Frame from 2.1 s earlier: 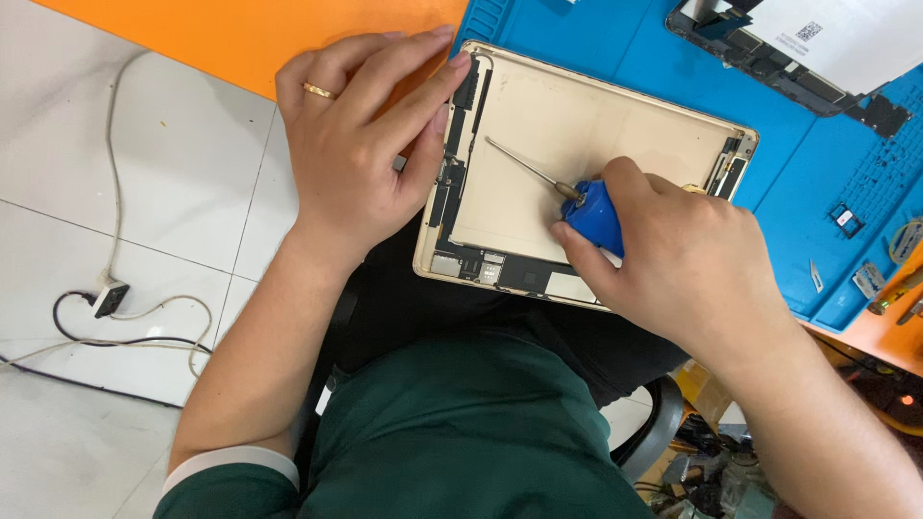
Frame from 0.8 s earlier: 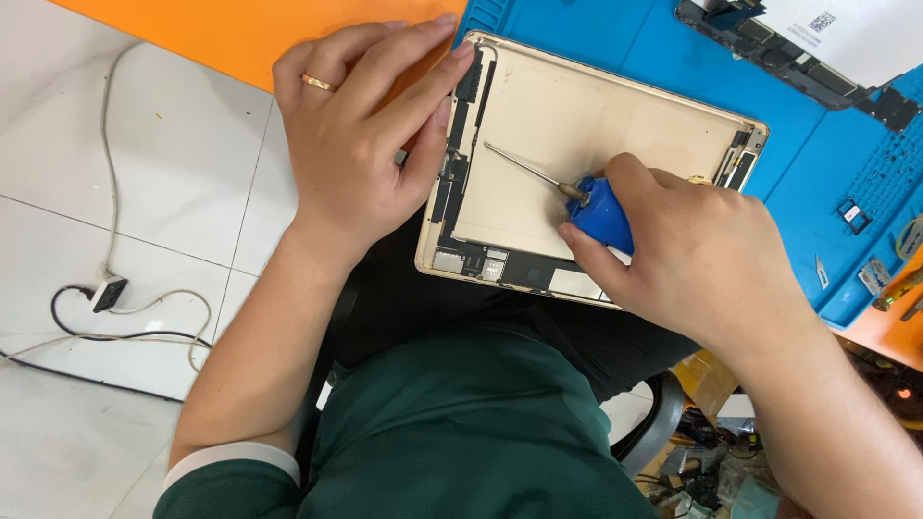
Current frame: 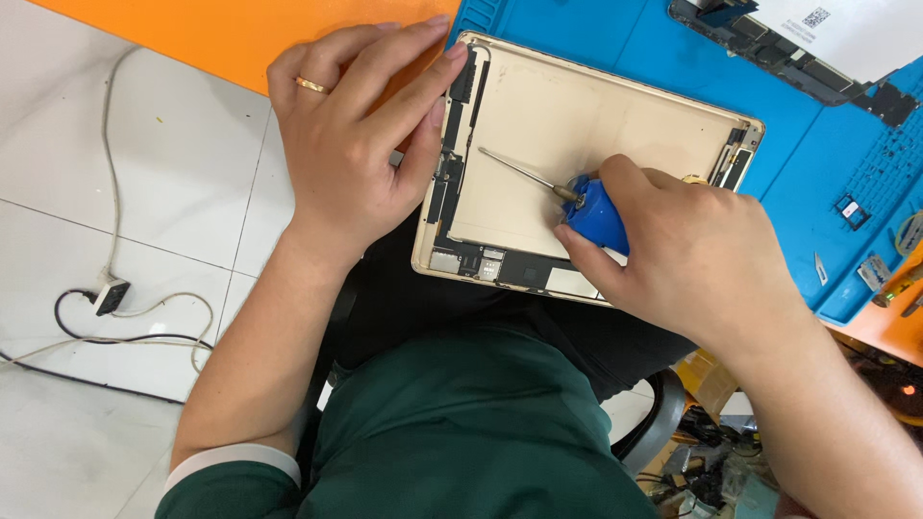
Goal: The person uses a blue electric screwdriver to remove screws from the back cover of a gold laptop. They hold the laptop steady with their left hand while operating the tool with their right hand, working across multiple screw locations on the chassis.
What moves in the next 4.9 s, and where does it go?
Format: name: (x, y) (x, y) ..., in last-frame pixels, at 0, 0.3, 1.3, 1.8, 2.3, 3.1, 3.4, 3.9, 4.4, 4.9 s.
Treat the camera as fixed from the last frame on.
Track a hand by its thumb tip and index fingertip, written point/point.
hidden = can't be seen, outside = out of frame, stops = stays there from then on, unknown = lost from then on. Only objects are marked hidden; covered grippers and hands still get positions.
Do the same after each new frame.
blue electric screwdriver: (591, 212) (590, 215) (813, 290) (564, 488) (592, 414) (613, 176) (612, 176) (603, 174) (597, 174) (599, 167)
left hand: (429, 91)/(463, 58) (430, 91)/(462, 59) (441, 84)/(469, 38) (535, 512)/(530, 501) (255, 436)/(233, 370) (357, 233)/(374, 237) (368, 238)/(384, 241) (383, 227)/(404, 228) (385, 218)/(407, 218) (389, 214)/(410, 210)
right hand: (560, 241)/(614, 206) (563, 243)/(616, 212) (848, 340)/(732, 280) outside/(522, 449) (576, 475)/(560, 396) (576, 192)/(648, 181) (571, 191)/(644, 174) (565, 192)/(642, 172) (563, 193)/(635, 175) (561, 184)/(633, 168)

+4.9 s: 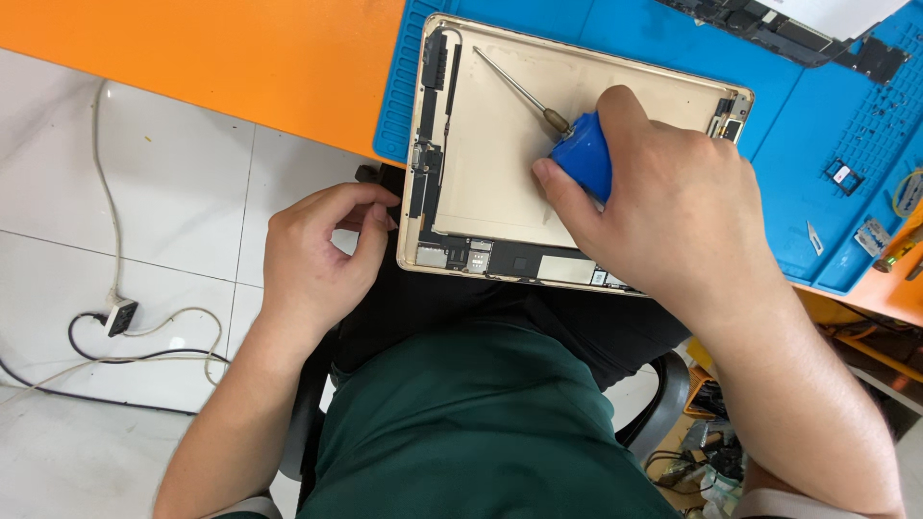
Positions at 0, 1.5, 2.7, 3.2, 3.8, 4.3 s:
left hand: (374, 217)/(395, 211) (366, 216)/(385, 210) (364, 215)/(383, 208) (359, 213)/(378, 211) (298, 212)/(317, 209) (383, 227)/(398, 219)
right hand: (544, 173)/(617, 151) (543, 189)/(609, 158) (547, 174)/(614, 146) (548, 173)/(616, 150) (548, 175)/(610, 149) (544, 177)/(599, 135)

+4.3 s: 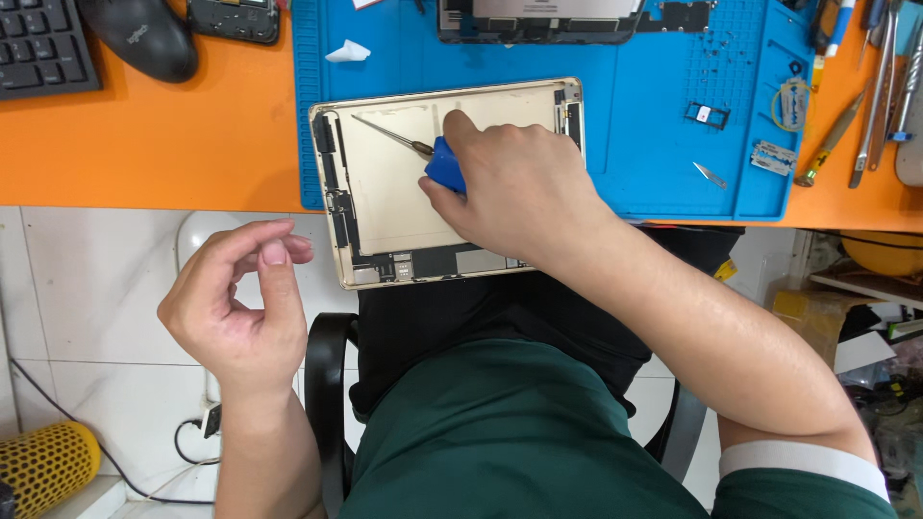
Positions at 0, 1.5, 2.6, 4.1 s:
blue electric screwdriver: (444, 164) (451, 268) (468, 205) (474, 213)
left hand: (269, 242)/(287, 237) (125, 252)/(214, 245) (401, 299)/(323, 207) (398, 297)/(320, 206)
right hand: (424, 189)/(463, 146) (420, 318)/(444, 239) (449, 235)/(480, 188) (458, 248)/(474, 190)

